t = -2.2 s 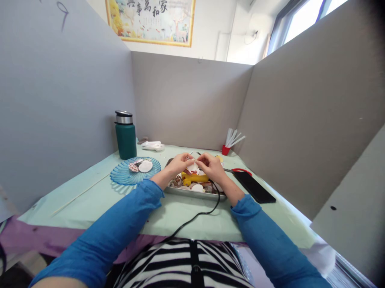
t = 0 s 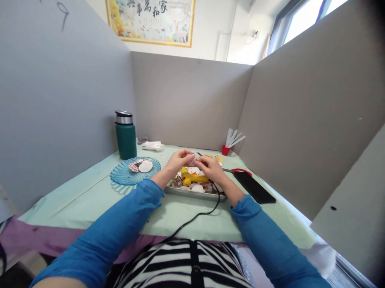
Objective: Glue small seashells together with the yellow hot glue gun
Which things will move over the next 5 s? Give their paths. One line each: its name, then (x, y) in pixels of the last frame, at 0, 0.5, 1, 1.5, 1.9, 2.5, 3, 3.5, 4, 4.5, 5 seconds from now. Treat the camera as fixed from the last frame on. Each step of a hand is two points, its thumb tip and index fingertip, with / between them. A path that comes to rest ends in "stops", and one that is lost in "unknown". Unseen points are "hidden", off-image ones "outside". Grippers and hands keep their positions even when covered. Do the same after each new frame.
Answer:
left hand: (197, 155)/(193, 156) (198, 157)/(195, 159) (198, 157)/(196, 155) (199, 160)/(194, 161) (198, 158)/(194, 160) (198, 159)/(193, 161) (199, 164)/(196, 153) (198, 156)/(201, 159) (196, 156)/(198, 161) stops
right hand: (195, 162)/(198, 167) (195, 162)/(197, 167) (196, 161)/(198, 167) (198, 159)/(198, 162) (197, 160)/(198, 163) (195, 163)/(197, 168) (198, 158)/(200, 166) (200, 157)/(199, 155) (198, 159)/(197, 159) stops

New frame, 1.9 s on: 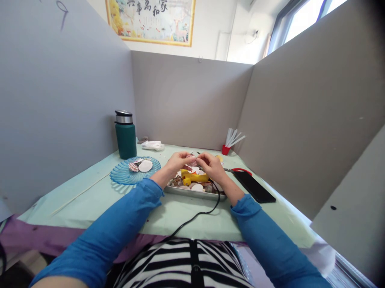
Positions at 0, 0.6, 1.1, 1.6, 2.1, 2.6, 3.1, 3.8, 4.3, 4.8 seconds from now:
left hand: (198, 158)/(194, 159) (198, 158)/(193, 161) (199, 163)/(195, 152) (198, 156)/(201, 158) (196, 156)/(198, 160) (200, 156)/(197, 161) (199, 156)/(196, 161) (194, 150)/(198, 158) stops
right hand: (197, 159)/(198, 162) (195, 162)/(197, 168) (198, 157)/(200, 165) (200, 156)/(199, 155) (198, 159)/(197, 159) stops

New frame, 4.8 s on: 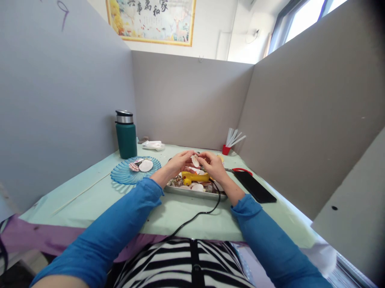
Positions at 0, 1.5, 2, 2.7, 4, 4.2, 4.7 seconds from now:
pink and white seashell piece: (195, 161) (191, 165) (190, 165) (190, 166) stops
left hand: (194, 150)/(199, 155) (199, 157)/(195, 162) (197, 158)/(194, 162) (198, 158)/(194, 162) (198, 159)/(194, 163) stops
right hand: (198, 158)/(197, 159) (195, 162)/(197, 167) (195, 163)/(197, 167) stops

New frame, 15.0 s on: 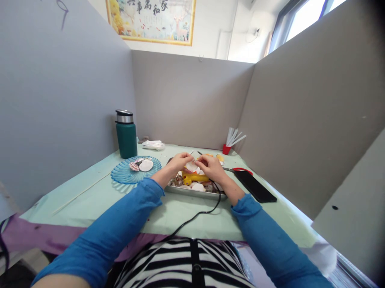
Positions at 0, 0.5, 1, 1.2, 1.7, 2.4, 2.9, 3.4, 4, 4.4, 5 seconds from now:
pink and white seashell piece: (191, 166) (192, 166) (191, 168) (191, 168) (194, 166) (193, 167) (139, 161) stops
yellow hot glue gun: (196, 178) (196, 178) (196, 178) (196, 178) (196, 178) (196, 178) (196, 178) (196, 178) (193, 176) (201, 166) (206, 156)
left hand: (198, 157)/(193, 161) (198, 160)/(194, 161) (197, 161)/(193, 162) (197, 162)/(192, 163) (199, 160)/(196, 161) (199, 161)/(195, 162) (153, 149)/(154, 148) (156, 151)/(153, 151) (180, 165)/(183, 164) (175, 174)/(178, 173) (177, 168)/(183, 166)
right hand: (195, 162)/(198, 165) (196, 162)/(198, 165) (195, 164)/(198, 167) (195, 164)/(197, 168) (196, 161)/(200, 165) (196, 161)/(199, 166) (198, 160)/(199, 164) (198, 161)/(199, 167) (195, 182)/(194, 175) (201, 168)/(203, 166) (204, 156)/(204, 153)

